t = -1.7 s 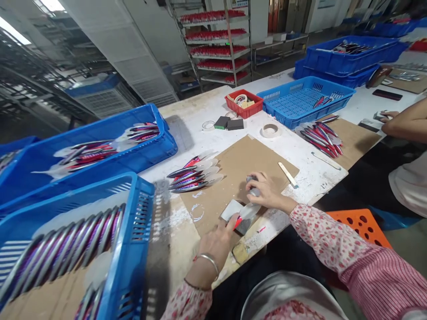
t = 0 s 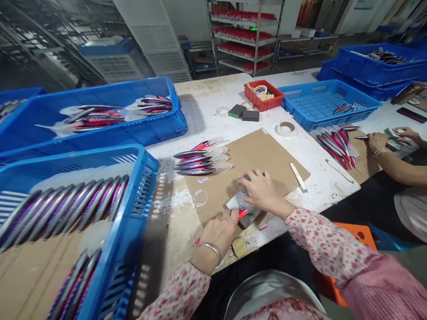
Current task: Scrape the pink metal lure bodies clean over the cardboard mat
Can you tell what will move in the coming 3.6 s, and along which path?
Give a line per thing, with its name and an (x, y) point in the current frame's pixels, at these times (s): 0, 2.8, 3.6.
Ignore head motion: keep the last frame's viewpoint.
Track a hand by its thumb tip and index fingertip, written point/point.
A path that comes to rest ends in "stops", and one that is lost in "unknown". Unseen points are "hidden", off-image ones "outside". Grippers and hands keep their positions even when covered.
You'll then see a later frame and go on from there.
grey sanding sponge with white patch: (246, 186) (260, 190) (238, 186)
left hand: (227, 221)/(233, 217) (230, 220)/(233, 214) (226, 214)/(233, 208)
right hand: (242, 195)/(236, 187) (254, 189)/(255, 183) (238, 193)/(237, 186)

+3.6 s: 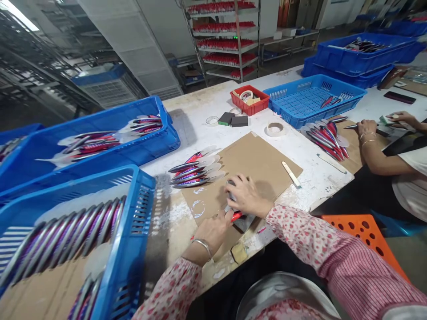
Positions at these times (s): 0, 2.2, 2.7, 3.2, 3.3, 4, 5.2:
red-bellied metal lure with clear tail: (234, 217) (100, 310) (92, 306) hidden hidden hidden hidden
dark-backed metal lure with clear tail: hidden hidden hidden hidden hidden (197, 183) (225, 222)
grey sanding sponge with white patch: (232, 191) hidden hidden (267, 186) (268, 186) (267, 186) (266, 189)
left hand: (224, 221)/(231, 213) (88, 304)/(81, 302) (103, 294)/(82, 298) (85, 279)/(82, 265) (113, 255)/(110, 242) (203, 186)/(204, 181) (232, 224)/(229, 221)

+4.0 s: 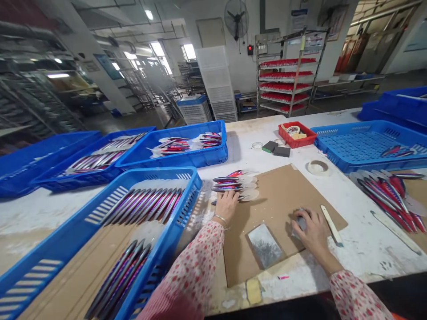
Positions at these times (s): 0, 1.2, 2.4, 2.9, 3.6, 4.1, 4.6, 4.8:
dark-backed metal lure with clear tail: (234, 196) (249, 246) (250, 250) stops
scraper knife with cream handle: (331, 225) (334, 223) (278, 271) (279, 273) stops
left hand: (237, 201)/(239, 197) (255, 252)/(252, 247) (250, 252)/(248, 252) stops
right hand: (295, 220)/(296, 216) (318, 225)/(324, 226) (264, 253)/(267, 258) stops

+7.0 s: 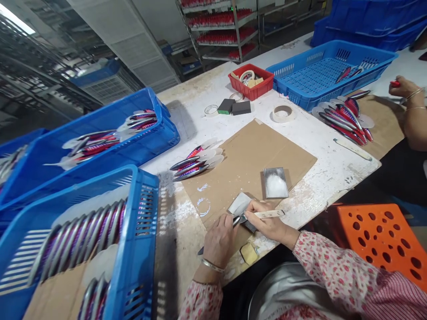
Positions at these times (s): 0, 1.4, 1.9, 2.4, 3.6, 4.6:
scraper knife with cream handle: (265, 214) hidden hidden (265, 199) (262, 233) (262, 236)

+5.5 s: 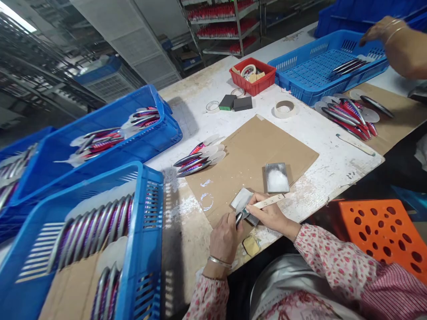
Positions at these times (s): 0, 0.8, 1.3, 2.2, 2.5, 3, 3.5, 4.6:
dark-backed metal lure with clear tail: (238, 220) (239, 219) (239, 219) (239, 218) (238, 218) (239, 218) (238, 219) (229, 211)
scraper knife with cream handle: (264, 204) (263, 204) (263, 204) (262, 204) (263, 204) (263, 205) (263, 202) (307, 174)
left hand: (237, 221)/(236, 221) (237, 220)/(237, 220) (237, 220)/(236, 220) (237, 221)/(236, 219) (237, 220)/(236, 219) (236, 221)/(236, 218) (236, 220)/(236, 218) (225, 213)/(233, 209)
right hand: (247, 206)/(253, 211) (246, 208)/(251, 212) (246, 207)/(251, 212) (245, 208)/(251, 213) (247, 208)/(252, 212) (245, 208)/(251, 213) (246, 206)/(252, 211) (308, 164)/(298, 159)

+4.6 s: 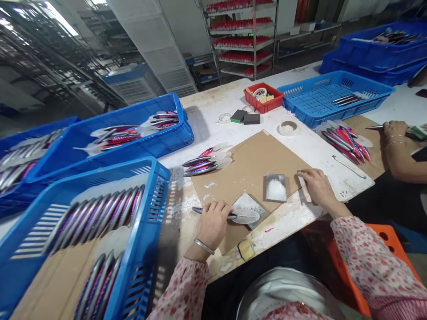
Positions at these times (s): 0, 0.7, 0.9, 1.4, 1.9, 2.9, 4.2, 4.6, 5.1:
dark-backed metal lure with clear tail: (228, 214) (226, 208) (231, 217) (231, 220) (224, 225) (226, 224) (235, 219) (235, 217) (248, 217)
grey sanding sponge with white patch: (276, 188) (268, 188) (264, 192) (248, 197) (235, 197) (238, 197) (258, 188) (260, 185) (256, 203)
left hand: (224, 215)/(233, 213) (222, 211)/(229, 208) (226, 219)/(233, 215) (232, 220)/(236, 216) (232, 218)/(234, 217) (231, 217)/(235, 216) (232, 218)/(236, 217) (238, 217)/(234, 216) (249, 220)/(246, 219)
right hand: (306, 179)/(298, 174) (264, 208)/(261, 177) (259, 211)/(256, 183) (239, 204)/(238, 192) (238, 203)/(233, 193) (242, 201)/(237, 192) (247, 196)/(243, 188) (251, 184)/(249, 177) (251, 198)/(249, 189)

